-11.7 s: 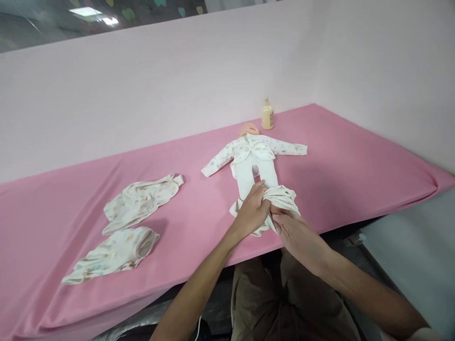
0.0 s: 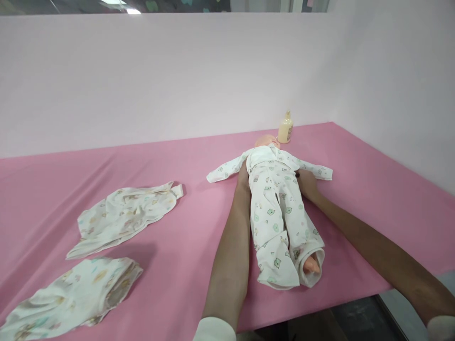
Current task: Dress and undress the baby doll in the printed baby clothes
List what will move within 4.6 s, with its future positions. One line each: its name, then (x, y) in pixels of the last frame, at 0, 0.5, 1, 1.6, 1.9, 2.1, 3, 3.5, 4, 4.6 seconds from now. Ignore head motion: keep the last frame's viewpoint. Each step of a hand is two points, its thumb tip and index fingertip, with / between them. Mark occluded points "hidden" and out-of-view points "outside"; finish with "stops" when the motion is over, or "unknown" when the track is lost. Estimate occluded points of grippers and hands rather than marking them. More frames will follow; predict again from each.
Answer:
printed baby pants: (281, 216) (282, 217) (286, 219) (286, 218) (285, 219) (285, 225) stops
printed long-sleeve baby shirt: (269, 155) (269, 155) (269, 155) (269, 155) (269, 155) (270, 159) (271, 165) stops
right hand: (294, 177)/(294, 181) (301, 171)/(296, 170) (296, 178)/(298, 180) (291, 167)/(290, 173) (293, 168)/(293, 171) (296, 168)/(296, 163) (303, 175)/(305, 182) (309, 181)/(311, 186) (302, 188)/(310, 192) (293, 185)/(290, 191)

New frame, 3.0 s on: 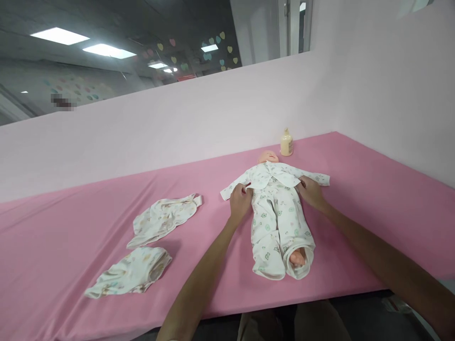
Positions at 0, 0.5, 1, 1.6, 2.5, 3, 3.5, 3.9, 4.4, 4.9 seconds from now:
printed long-sleeve baby shirt: (272, 175) (273, 174) (273, 176) (272, 176) (271, 177) (272, 178) (274, 184) stops
left hand: (248, 190)/(244, 195) (240, 197)/(243, 195) (248, 199)/(248, 201) (259, 195)/(262, 198) (270, 197)/(271, 204) (263, 163)/(267, 162) (263, 167)/(266, 164) (263, 166)/(268, 163) (261, 165)/(266, 166) (259, 163)/(263, 164)
right hand: (297, 183)/(300, 188) (306, 187)/(308, 192) (298, 194)/(307, 197) (283, 191)/(283, 196) (284, 203)/(282, 206) (278, 176)/(279, 182) (269, 163)/(269, 166) (270, 162)/(270, 165) (269, 161)/(272, 160) (268, 162)/(272, 165)

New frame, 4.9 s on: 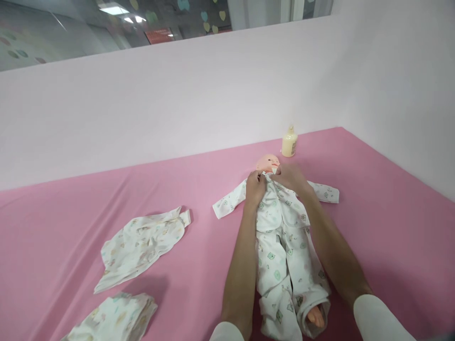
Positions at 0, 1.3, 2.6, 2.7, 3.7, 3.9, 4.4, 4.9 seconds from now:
printed long-sleeve baby shirt: (277, 198) (276, 198) (277, 198) (276, 198) (275, 196) (276, 195) (289, 191) (267, 195)
left hand: (262, 176)/(267, 177) (267, 179)/(273, 182) (272, 191)/(267, 196) (271, 190)/(267, 196) (270, 186)/(267, 193) (256, 184)/(252, 189) (232, 187)/(232, 191) (247, 183)/(241, 185)
right hand: (273, 177)/(278, 181) (275, 178)/(280, 180) (280, 187)/(284, 189) (281, 187)/(284, 190) (277, 188)/(285, 190) (291, 180)/(298, 179) (343, 194)/(344, 200) (270, 185)/(268, 180)

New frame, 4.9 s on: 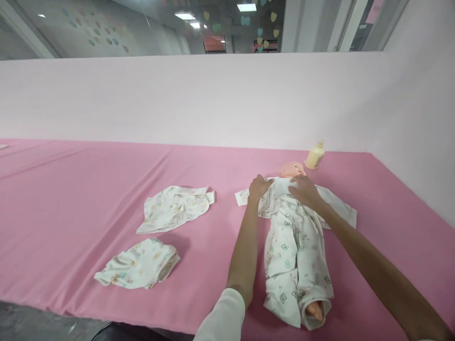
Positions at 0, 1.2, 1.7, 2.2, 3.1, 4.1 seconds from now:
baby doll in white bodysuit: (294, 203) (299, 196) (301, 196) (305, 195) (298, 197) (295, 197)
printed long-sleeve baby shirt: (284, 197) hidden (273, 203) (272, 203) (323, 202) (329, 205)
right hand: (292, 187)/(291, 183) (278, 186)/(274, 178) (265, 187)/(264, 184) (268, 184)/(267, 180) (349, 193)/(347, 192) (362, 209)/(365, 215)

